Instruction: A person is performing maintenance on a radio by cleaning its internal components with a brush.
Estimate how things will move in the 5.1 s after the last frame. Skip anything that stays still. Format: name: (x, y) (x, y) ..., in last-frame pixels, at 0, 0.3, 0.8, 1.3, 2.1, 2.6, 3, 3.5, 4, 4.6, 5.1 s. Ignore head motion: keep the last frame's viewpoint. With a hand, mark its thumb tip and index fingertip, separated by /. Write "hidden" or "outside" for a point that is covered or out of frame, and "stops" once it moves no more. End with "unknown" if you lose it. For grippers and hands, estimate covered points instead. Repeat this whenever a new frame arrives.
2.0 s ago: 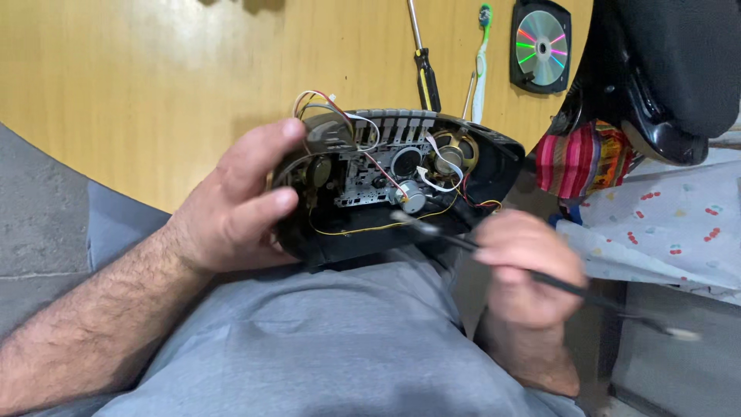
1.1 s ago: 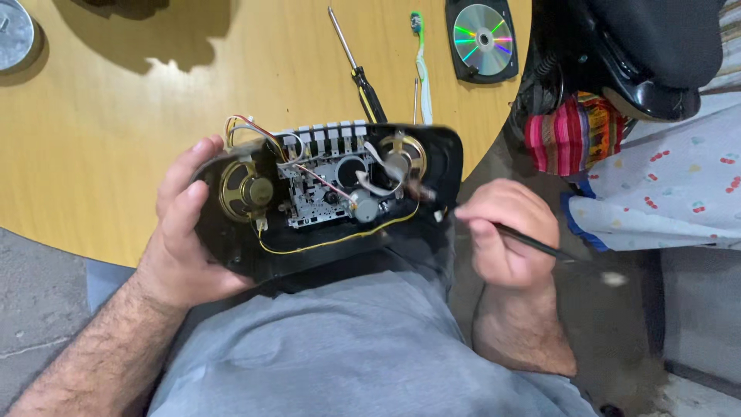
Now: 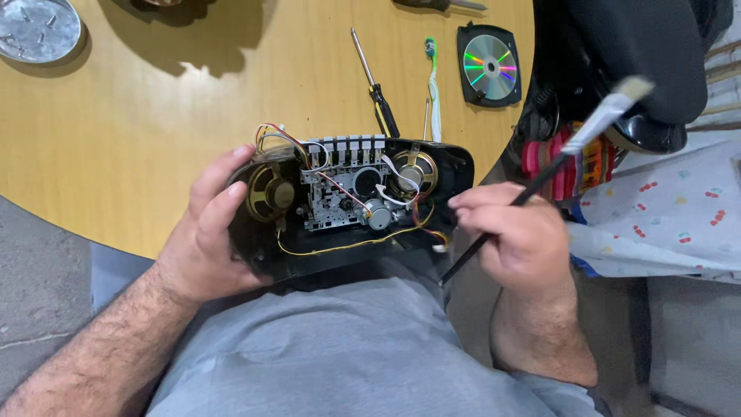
black radio housing with speakers: (350, 206) (345, 206) (342, 208) (335, 196) (320, 203) (325, 204) (327, 204) (328, 204) (341, 207) (349, 205) (345, 199)
black-handled paintbrush: (538, 182) (417, 178) (452, 93) (467, 129) (475, 98) (431, 90) (435, 93) (437, 96) (478, 101) (471, 95) (594, 176)
left hand: (293, 263)/(239, 186) (294, 264)/(241, 189) (292, 264)/(240, 188) (294, 260)/(226, 164) (296, 263)/(238, 182) (292, 261)/(238, 188) (293, 266)/(242, 192) (292, 261)/(237, 192) (294, 259)/(240, 189) (289, 262)/(238, 176) (290, 257)/(233, 163)
right hand: (468, 213)/(461, 221) (405, 217)/(406, 209) (426, 110)/(414, 109) (412, 169)/(433, 169) (434, 132)/(440, 145) (436, 146)/(425, 144) (435, 149)/(422, 137) (429, 146)/(422, 141) (448, 143)/(462, 120) (441, 112)/(452, 103) (599, 175)/(564, 135)

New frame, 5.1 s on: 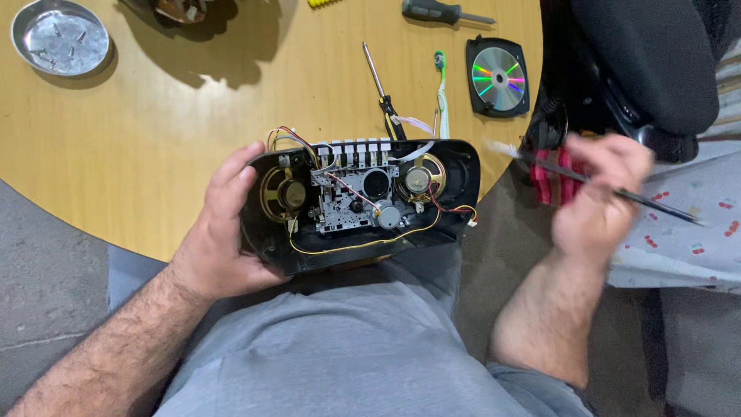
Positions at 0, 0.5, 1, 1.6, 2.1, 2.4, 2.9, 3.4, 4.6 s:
black radio housing with speakers: (357, 205) (365, 205) (360, 208) (343, 205) (349, 209) (360, 212) (372, 223) (372, 217) (376, 217)
black-handled paintbrush: (602, 185) (502, 228) (485, 193) (485, 130) (465, 152) (465, 135) (465, 141) (464, 147) (594, 313)
left hand: (302, 260)/(251, 169) (310, 262)/(257, 172) (305, 263)/(258, 176) (303, 264)/(258, 189) (305, 265)/(258, 185) (304, 268)/(259, 180) (304, 276)/(269, 180) (303, 267)/(271, 165) (321, 272)/(291, 182)
right hand: (607, 184)/(573, 144) (470, 224)/(473, 199) (448, 174)/(440, 178) (430, 137)/(434, 155) (448, 169)/(435, 152) (458, 158)/(418, 157) (456, 169)/(427, 171) (457, 161)/(447, 161) (571, 316)/(563, 288)

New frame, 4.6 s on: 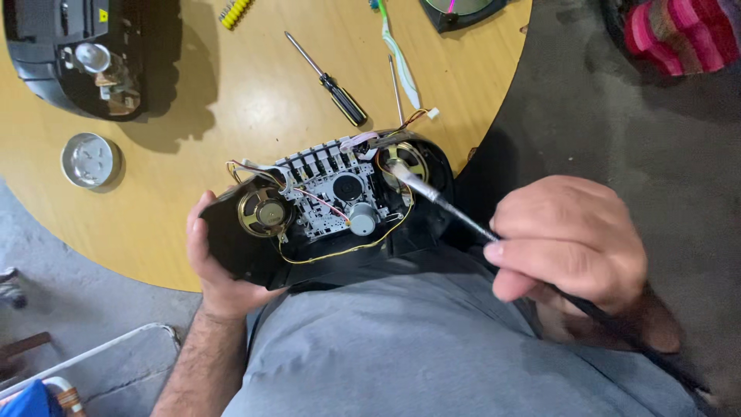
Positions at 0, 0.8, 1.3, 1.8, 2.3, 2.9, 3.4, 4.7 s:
black radio housing with speakers: (328, 211) (329, 211) (329, 209) (329, 208) (325, 205) (323, 206) (322, 207) (308, 207)
black-handled paintbrush: (538, 276) (533, 247) (521, 245) (548, 250) (447, 255) (421, 248) (417, 238) (324, 127)
right hand: (496, 289)/(494, 248) (485, 245)/(467, 228) (480, 242)/(467, 219) (501, 256)/(477, 224) (400, 247)/(401, 234) (382, 251)/(373, 234) (377, 235)/(368, 219) (347, 182)/(327, 192)

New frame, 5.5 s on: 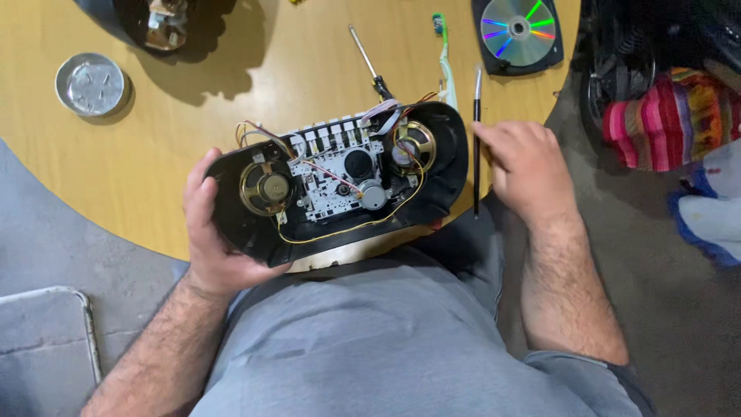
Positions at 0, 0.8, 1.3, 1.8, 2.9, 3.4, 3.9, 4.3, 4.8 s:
black radio housing with speakers: (336, 185) (316, 195) (311, 195) (309, 196) (310, 194) (310, 195) (293, 201) (290, 203) (287, 207)
black-handled paintbrush: (477, 144) (456, 80) stops
left hand: (295, 259)/(212, 180) (295, 253)/(214, 190) (292, 257)/(213, 198) (293, 257)/(210, 198) (288, 257)/(213, 199) (292, 259)/(211, 201) (279, 280)/(215, 212) (290, 273)/(219, 217) (282, 278)/(223, 226)
right hand: (502, 162)/(474, 127) (350, 252)/(357, 157) (344, 250)/(346, 147) (342, 242)/(353, 143) (345, 224)/(364, 153) (367, 211)/(364, 173) (383, 214)/(380, 180) (388, 212)/(386, 184) (388, 211)/(390, 187)

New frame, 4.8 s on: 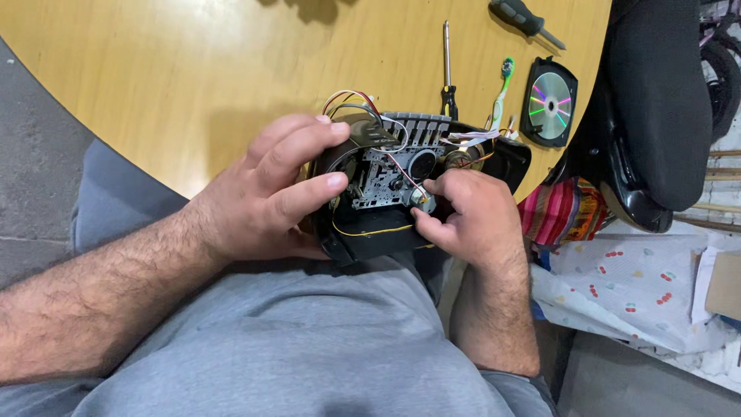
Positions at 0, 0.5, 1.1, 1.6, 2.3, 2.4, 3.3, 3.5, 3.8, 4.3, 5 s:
black radio housing with speakers: (411, 188) (414, 183) (437, 177) (442, 184) (420, 199) (426, 199) (441, 231) (439, 232) (433, 236) (404, 179) (404, 169)
left hand: (347, 254)/(342, 181) (344, 248)/(332, 165) (348, 231)/(350, 108) (346, 215)/(358, 97) (345, 218)/(343, 139) (341, 224)/(337, 157) (335, 291)/(364, 273) (332, 321)/(348, 261) (329, 320)/(340, 297) (344, 257)/(320, 87) (342, 250)/(320, 109)
right hand: (419, 213)/(433, 192) (420, 216)/(431, 189) (490, 275)/(541, 171) (464, 281)/(561, 226) (472, 283)/(504, 275) (480, 273)/(527, 271) (528, 257)/(536, 217) (530, 243)/(550, 198) (501, 226)/(537, 178) (459, 240)/(517, 171) (503, 248)/(545, 181)

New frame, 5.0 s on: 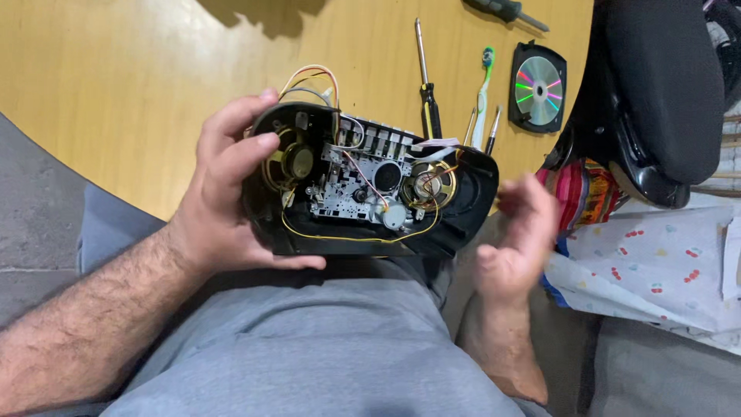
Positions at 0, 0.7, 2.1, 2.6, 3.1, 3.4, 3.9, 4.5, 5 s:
black radio housing with speakers: (368, 185) (339, 186) (341, 202) (343, 204) (346, 202) (348, 199) (362, 193) (380, 216) (393, 216)
left hand: (319, 269)/(271, 139) (325, 251)/(283, 158) (326, 256)/(290, 168) (318, 260)/(296, 186) (322, 256)/(289, 176) (327, 256)/(291, 169) (331, 251)/(288, 140) (321, 247)/(296, 184) (320, 240)/(291, 170)
right hand: (484, 253)/(526, 178) (402, 234)/(403, 205) (393, 254)/(401, 225) (390, 252)/(400, 229) (392, 263)/(407, 229) (397, 253)/(408, 223) (400, 249)/(404, 212) (486, 228)/(501, 217) (476, 260)/(492, 237)

